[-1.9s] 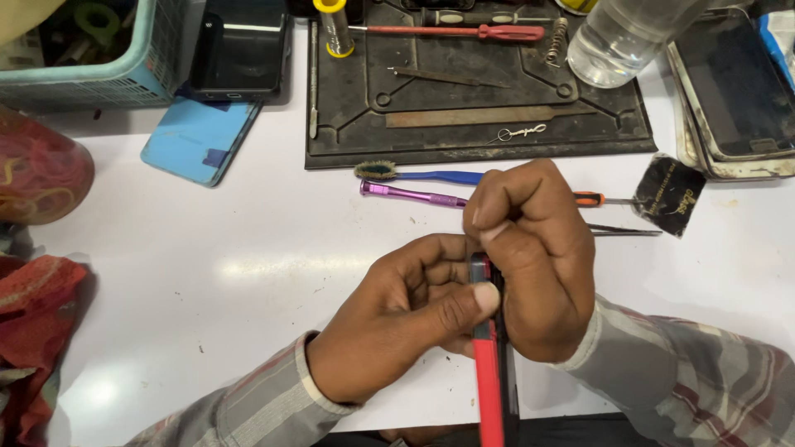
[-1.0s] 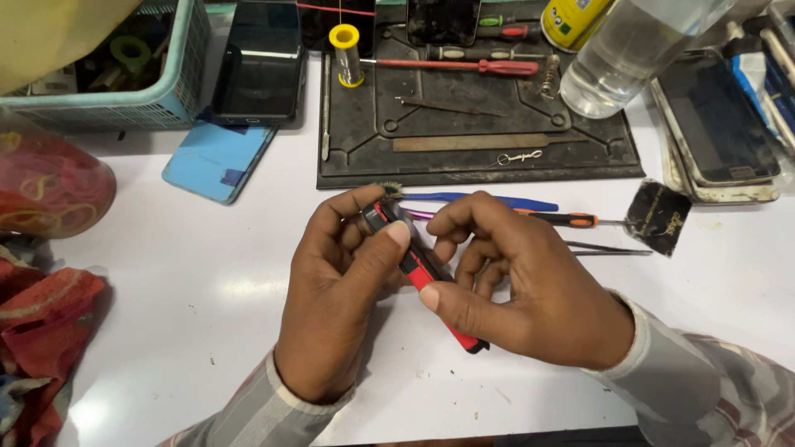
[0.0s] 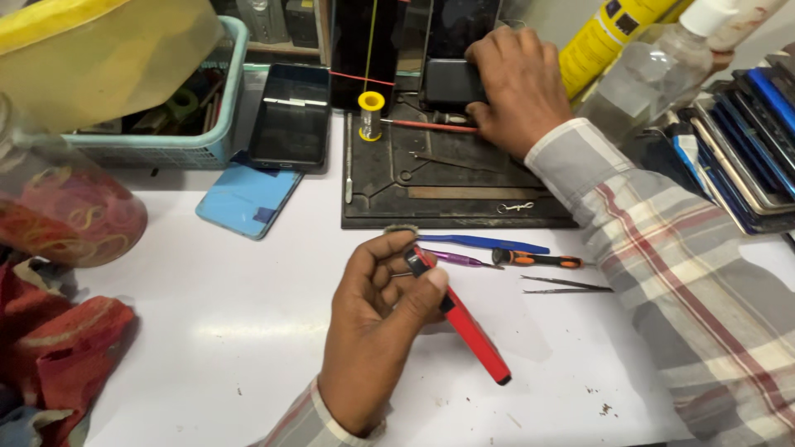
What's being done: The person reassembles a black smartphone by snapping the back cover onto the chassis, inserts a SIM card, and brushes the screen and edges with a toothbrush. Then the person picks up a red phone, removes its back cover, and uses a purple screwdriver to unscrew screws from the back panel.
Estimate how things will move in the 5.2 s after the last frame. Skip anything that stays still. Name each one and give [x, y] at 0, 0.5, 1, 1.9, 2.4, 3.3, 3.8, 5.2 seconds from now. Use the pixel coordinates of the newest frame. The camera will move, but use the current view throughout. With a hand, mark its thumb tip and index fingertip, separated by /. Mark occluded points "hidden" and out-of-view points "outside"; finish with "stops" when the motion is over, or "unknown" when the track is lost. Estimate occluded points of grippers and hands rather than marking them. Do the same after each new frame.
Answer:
red phone: [460, 317] [454, 307] [414, 348] [420, 351] [419, 356] stops
black phone back cover: [470, 82] [466, 100] stops
blue toothbrush: [470, 241] [470, 241] [470, 241] [470, 241] [470, 241] [470, 241] [459, 248] [585, 282]
orange and black screwdriver: [547, 261] [547, 261] [547, 261] hidden hidden hidden hidden [575, 276]
left hand: [436, 276]/[415, 241] [428, 281]/[405, 227] [400, 392]/[368, 307] [398, 411]/[372, 311] [388, 401]/[367, 315] [390, 405]/[368, 304] [393, 400]/[366, 301] [384, 399]/[363, 306]
right hand: [473, 109]/[472, 56] [473, 130]/[495, 116] [506, 231]/[509, 224] [509, 241]/[507, 223] [506, 240]/[508, 227] [497, 233]/[498, 222] [471, 244]/[476, 236] [580, 302]/[592, 282]

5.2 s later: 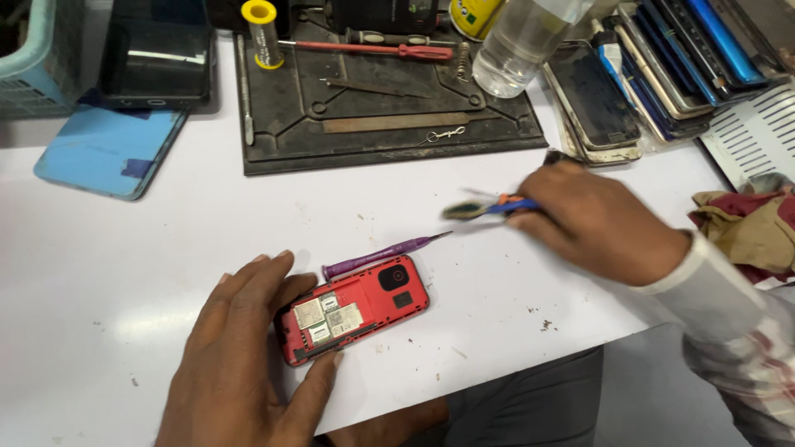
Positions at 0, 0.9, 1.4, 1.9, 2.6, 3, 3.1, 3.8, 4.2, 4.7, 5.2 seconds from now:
red phone: [353, 310] [351, 309] [346, 307] [344, 304] [342, 241] [359, 223] [351, 216] [334, 225] stops
purple screwdriver: [385, 255] [396, 196] [487, 214] [466, 259] [436, 190] [432, 176] [441, 172] [450, 157] [429, 163] [426, 191] [434, 183]
blue toothbrush: [522, 205] [586, 201] stops
orange and black screwdriver: [512, 200] [596, 187] stops
left hand: [323, 357]/[284, 262] [328, 355]/[276, 256] [321, 357]/[265, 257] [320, 354]/[259, 259] [316, 287]/[286, 193] [425, 228]/[428, 158] [440, 205]/[442, 159] [437, 209]/[442, 190] [432, 214]/[438, 200] [395, 210]/[421, 163] [393, 208]/[414, 148]
right hand: [518, 226]/[529, 205] [434, 206]/[432, 189] [452, 271]/[435, 250] [435, 294]/[423, 279] [427, 233]/[415, 217] [426, 223]/[411, 201] [436, 222]/[417, 205] [436, 180]/[449, 158] [438, 172]/[409, 153] [439, 180]/[476, 157] [453, 198]/[487, 158]

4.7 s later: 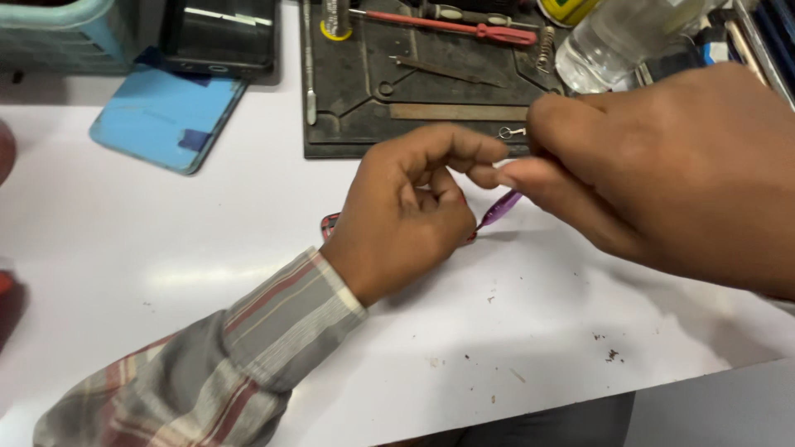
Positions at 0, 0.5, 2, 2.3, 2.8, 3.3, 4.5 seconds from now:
red phone: [397, 226] [400, 224] [399, 228] [399, 228] [406, 229] [427, 221] [437, 236]
purple screwdriver: [512, 199] [521, 188] [513, 209] [510, 204] [515, 172] [502, 192] [576, 135]
left hand: [466, 213]/[503, 164] [464, 211]/[495, 146] [457, 229]/[484, 166] [445, 231]/[479, 180] [445, 230]/[483, 165] [428, 237]/[454, 149] [448, 264]/[474, 173]
right hand: [522, 186]/[568, 164] [533, 208]/[578, 165] [509, 242]/[490, 172] [508, 224]/[486, 176] [518, 188]/[493, 160] [518, 204]/[480, 189] [576, 141]/[579, 115]

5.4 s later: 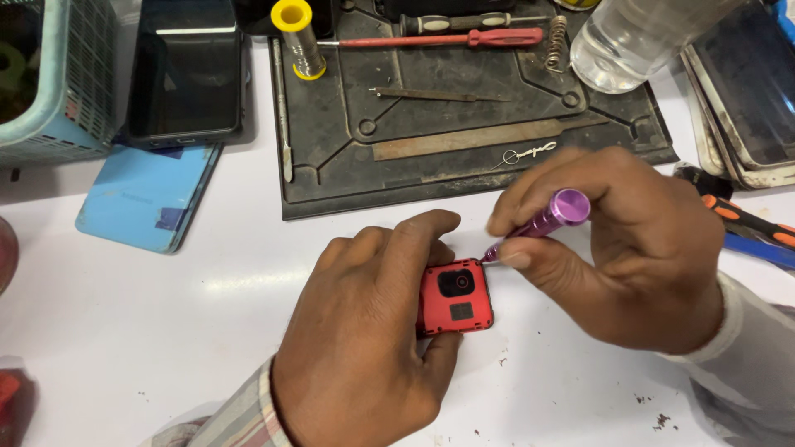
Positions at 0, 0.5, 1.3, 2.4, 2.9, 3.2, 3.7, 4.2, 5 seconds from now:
purple screwdriver: [537, 226] [523, 209] [538, 211] [512, 210] [507, 209] [511, 208] [516, 209] [541, 210] [582, 164]
left hand: [446, 330]/[450, 220] [445, 325]/[451, 213] [443, 327]/[450, 214] [443, 327]/[450, 211] [442, 328]/[449, 210] [442, 328]/[449, 211] [443, 327]/[449, 208] [444, 327]/[448, 211] [418, 334]/[408, 277]
right hand: [510, 254]/[529, 208] [525, 227]/[496, 201] [522, 228]/[520, 197] [533, 210]/[494, 202] [527, 225]/[493, 195] [527, 220]/[503, 203] [538, 226]/[502, 189] [527, 229]/[534, 184] [603, 167]/[562, 107]

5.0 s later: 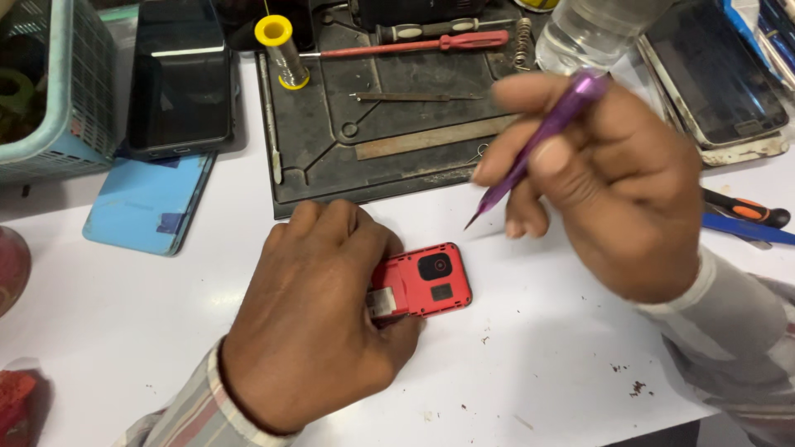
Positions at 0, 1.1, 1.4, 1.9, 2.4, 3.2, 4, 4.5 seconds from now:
red phone: [397, 288] [357, 218] [331, 206] [352, 229] [341, 215] [350, 207] [351, 208] [344, 205]
purple screwdriver: [537, 149] [557, 120] [502, 179] [575, 163] [520, 186] [520, 221] [505, 205] [498, 212]
left hand: [406, 319]/[393, 265] [362, 233]/[346, 208] [347, 203]/[298, 180] [360, 209]/[333, 194] [339, 192]/[324, 191] [356, 191]/[337, 186] [354, 193]/[335, 186] [348, 188]/[325, 184]
right hand: [552, 150]/[517, 99] [540, 104]/[529, 87] [462, 194]/[469, 174] [525, 112]/[513, 147] [492, 208]/[482, 190] [521, 231]/[518, 208] [508, 206]/[506, 194] [518, 212]/[507, 204]

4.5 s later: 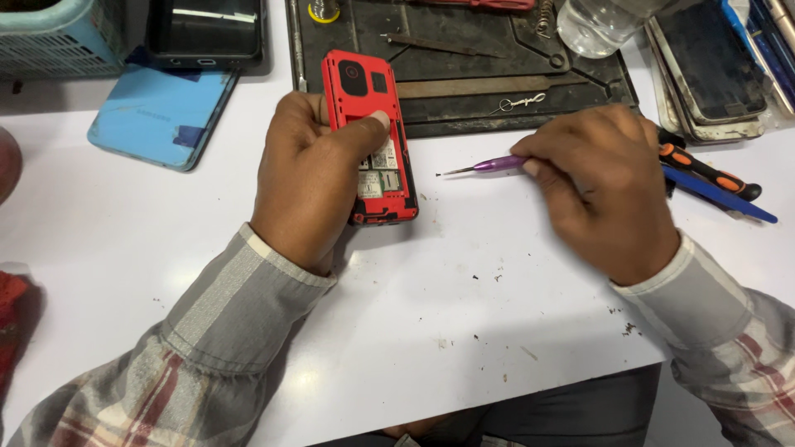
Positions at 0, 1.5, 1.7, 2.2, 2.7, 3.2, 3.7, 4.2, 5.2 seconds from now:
red phone: [370, 139] [341, 112] [350, 117] [397, 145] [439, 210] [447, 205] [438, 199] [437, 199] [432, 196]
purple screwdriver: [515, 163] [467, 159] [498, 72] [529, 46] [514, 47] [604, 71] [549, 152] [521, 158] [512, 165]
left hand: [378, 120]/[352, 117] [344, 88]/[317, 90] [356, 98]/[329, 94] [389, 153]/[387, 113] [423, 222]/[420, 173] [426, 239]/[438, 178] [417, 228]/[424, 177] [431, 236]/[430, 170] [431, 231]/[426, 178]
right hand: [534, 164]/[526, 155] [470, 160]/[471, 156] [477, 86]/[498, 85] [502, 72]/[512, 24] [514, 79]/[514, 29] [581, 73]/[593, 54] [507, 174]/[535, 155] [473, 196]/[507, 166] [486, 205]/[494, 187]

